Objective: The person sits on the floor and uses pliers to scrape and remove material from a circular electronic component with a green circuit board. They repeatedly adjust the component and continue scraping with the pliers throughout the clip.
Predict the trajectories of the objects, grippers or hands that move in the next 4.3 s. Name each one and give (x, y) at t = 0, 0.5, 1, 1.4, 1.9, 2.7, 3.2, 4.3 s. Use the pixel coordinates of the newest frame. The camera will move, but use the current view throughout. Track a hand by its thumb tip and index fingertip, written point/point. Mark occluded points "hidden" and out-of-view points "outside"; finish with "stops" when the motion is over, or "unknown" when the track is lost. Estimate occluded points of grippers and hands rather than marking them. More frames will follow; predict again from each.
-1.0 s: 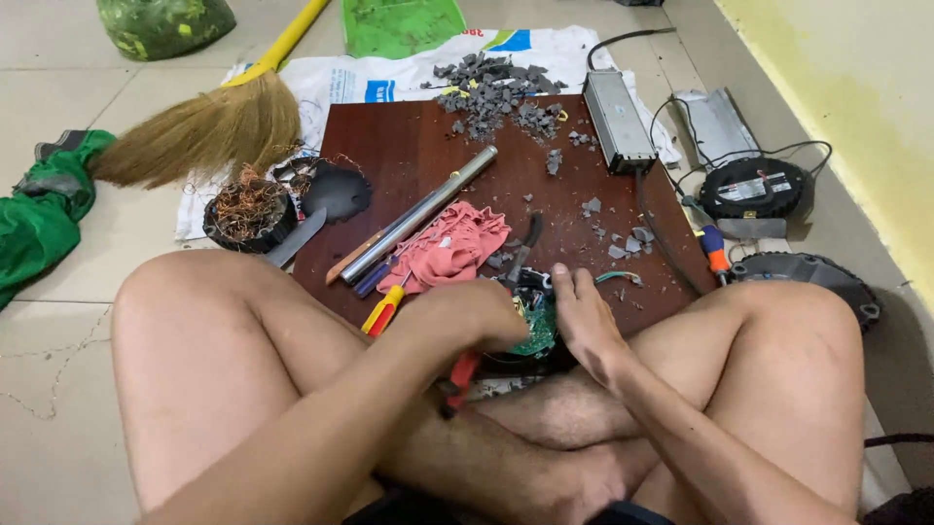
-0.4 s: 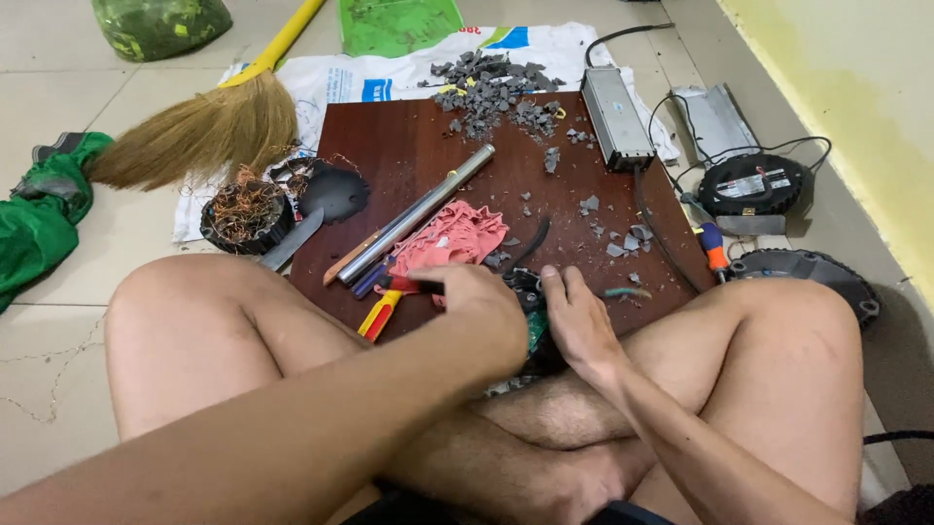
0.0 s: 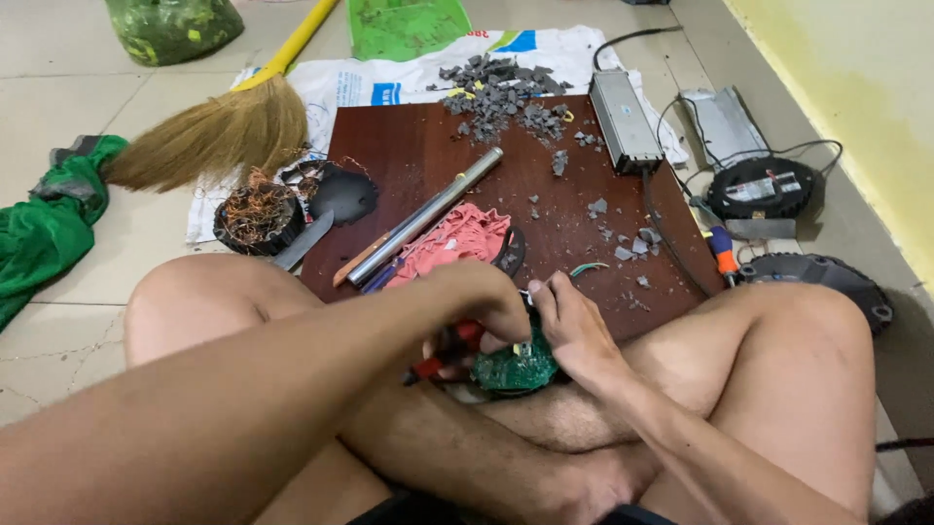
red-handled pliers: (464, 340) (515, 376) (409, 295) (437, 281) (448, 332) (464, 358) (497, 308) (505, 318)
round housing with green circuit board: (518, 350) (518, 307) (515, 328) (525, 342) (512, 353) (541, 338) (545, 324) (550, 326)
left hand: (478, 361)/(460, 365) (554, 335)/(546, 355) (465, 300)/(460, 296) (484, 350)/(459, 316) (479, 336)/(463, 325) (505, 342)/(485, 369) (489, 327)/(477, 322) (493, 336)/(478, 327)
right hand: (537, 287)/(540, 308) (517, 306)/(551, 288) (536, 280)/(534, 297) (533, 288)/(529, 306) (525, 287)/(526, 296) (546, 266)/(543, 287) (555, 258)/(553, 286) (576, 249)/(576, 297)

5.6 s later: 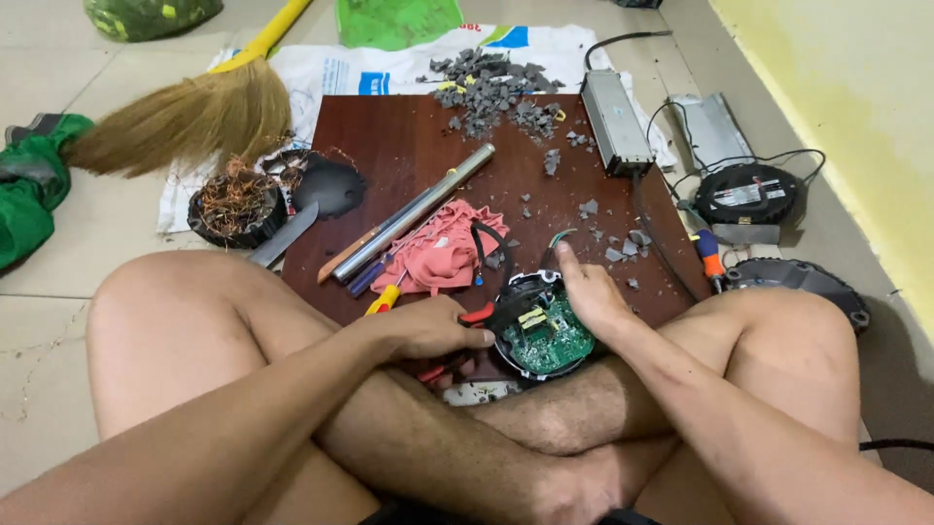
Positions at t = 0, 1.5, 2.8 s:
red-handled pliers: (470, 325) (518, 365) (518, 350)
left hand: (484, 342)/(466, 365) (542, 336)/(543, 358) (507, 379)/(491, 373)
right hand: (560, 246)/(562, 286) (554, 270)/(572, 279) (561, 267)/(571, 281)

